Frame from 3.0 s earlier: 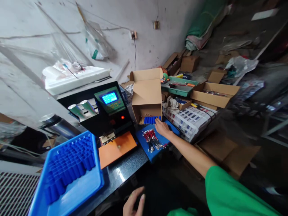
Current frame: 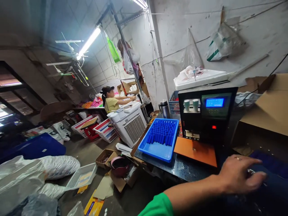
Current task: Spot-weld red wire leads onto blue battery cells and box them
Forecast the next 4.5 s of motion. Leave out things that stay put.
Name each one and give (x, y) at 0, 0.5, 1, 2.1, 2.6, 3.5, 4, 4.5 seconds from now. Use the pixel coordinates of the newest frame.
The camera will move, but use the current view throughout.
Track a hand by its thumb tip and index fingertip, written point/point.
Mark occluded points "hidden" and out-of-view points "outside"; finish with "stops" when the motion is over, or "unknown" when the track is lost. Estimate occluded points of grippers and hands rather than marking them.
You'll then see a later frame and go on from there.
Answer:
red wire lead: hidden hidden hidden (278, 147) (231, 147) (203, 152) (195, 159) (205, 170)
left hand: (268, 178)/(263, 162) (182, 203)/(184, 198) (164, 182)/(165, 179) (179, 185)/(179, 182) (213, 156)/(214, 153) (203, 155)/(203, 156) (184, 154)/(184, 153) (156, 136)/(151, 133)

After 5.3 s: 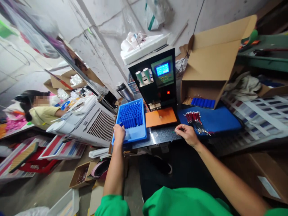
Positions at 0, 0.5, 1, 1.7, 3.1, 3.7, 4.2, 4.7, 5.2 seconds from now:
blue battery cell: (121, 125) (143, 110) (142, 110) hidden (157, 111) stops
red wire lead: (176, 132) (176, 131) (175, 131) (174, 130) (159, 107) stops
left hand: (124, 125)/(121, 124) (147, 110)/(146, 110) (146, 111)/(143, 108) (156, 116)/(157, 111) (161, 112)/(160, 111) stops
right hand: (175, 129)/(176, 131) (175, 129)/(176, 131) (174, 129)/(175, 131) (173, 127)/(174, 129) (160, 107)/(159, 108) stops

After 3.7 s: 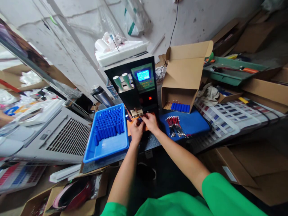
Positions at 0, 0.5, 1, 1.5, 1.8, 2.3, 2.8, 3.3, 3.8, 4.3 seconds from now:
red wire lead: (141, 116) (141, 116) (142, 116) (142, 116) (144, 117) (144, 119) (145, 120) (145, 122) stops
left hand: (143, 121)/(143, 121) (143, 121)/(143, 120) (143, 121)/(143, 120) (144, 121)/(143, 122) (144, 120)/(143, 121) (145, 121)/(143, 121) (141, 130)/(141, 128) (143, 127)/(143, 126) (144, 126)/(143, 125) (143, 122)/(142, 119)
right hand: (141, 116)/(142, 117) (141, 116)/(142, 118) (141, 116)/(142, 118) (141, 116)/(142, 117) (145, 117)/(146, 118) (145, 120)/(147, 122) (146, 119)/(149, 122) (145, 121)/(147, 122) (143, 125)/(143, 125) (144, 124)/(145, 124)

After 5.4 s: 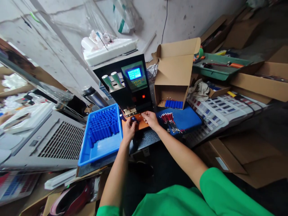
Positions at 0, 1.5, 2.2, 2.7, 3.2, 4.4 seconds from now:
blue battery cell: (133, 119) (134, 120) (134, 120) (133, 120) (133, 120) (158, 103)
red wire lead: (140, 115) (135, 116) (135, 116) (135, 116) (135, 116) (162, 98)
left hand: (136, 121)/(136, 119) (136, 121)/(137, 117) (136, 122)/(137, 117) (136, 122)/(137, 118) (136, 122)/(137, 118) (158, 103)/(155, 103)
right hand: (141, 113)/(143, 116) (134, 115)/(136, 118) (133, 116)/(136, 117) (133, 116)/(136, 118) (133, 116)/(136, 118) (183, 107)/(181, 109)

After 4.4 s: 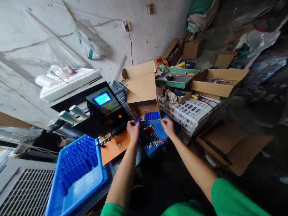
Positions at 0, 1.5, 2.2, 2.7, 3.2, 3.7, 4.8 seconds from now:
blue battery cell: (137, 121) (143, 121) stops
blue battery cell: (102, 146) (102, 146) (102, 146) (102, 146) (102, 146) (102, 146) (110, 150)
red wire lead: hidden hidden (145, 131) (148, 120) (131, 141) (123, 155) (129, 148)
left hand: (138, 121)/(135, 122) (107, 163)/(108, 162) (106, 164)/(109, 163) (107, 162)/(109, 161) (130, 151)/(130, 149) (124, 157)/(124, 159) (116, 146)/(116, 145)
right hand: (162, 120)/(161, 121) (151, 124)/(151, 126) (145, 129)/(144, 130) (147, 117)/(149, 117) (129, 137)/(131, 136) (122, 155)/(124, 153) (128, 147)/(131, 146)

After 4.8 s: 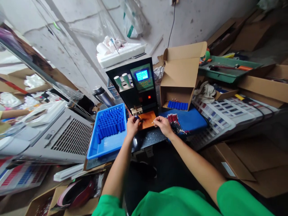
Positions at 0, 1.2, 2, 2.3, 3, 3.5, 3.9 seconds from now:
blue battery cell: (135, 119) (139, 119) (139, 119) (139, 119) (139, 119) (142, 118) (142, 118)
red wire lead: (153, 122) (141, 115) (141, 114) (141, 114) (145, 116) stops
left hand: (140, 118)/(140, 118) (142, 119)/(143, 117) (143, 119)/(142, 116) (143, 119)/(142, 116) (143, 119)/(143, 118) (140, 125)/(140, 124) (141, 124)/(142, 125)
right hand: (153, 121)/(155, 122) (141, 114)/(143, 116) (141, 114)/(143, 116) (142, 114)/(142, 116) (145, 117)/(146, 119) stops

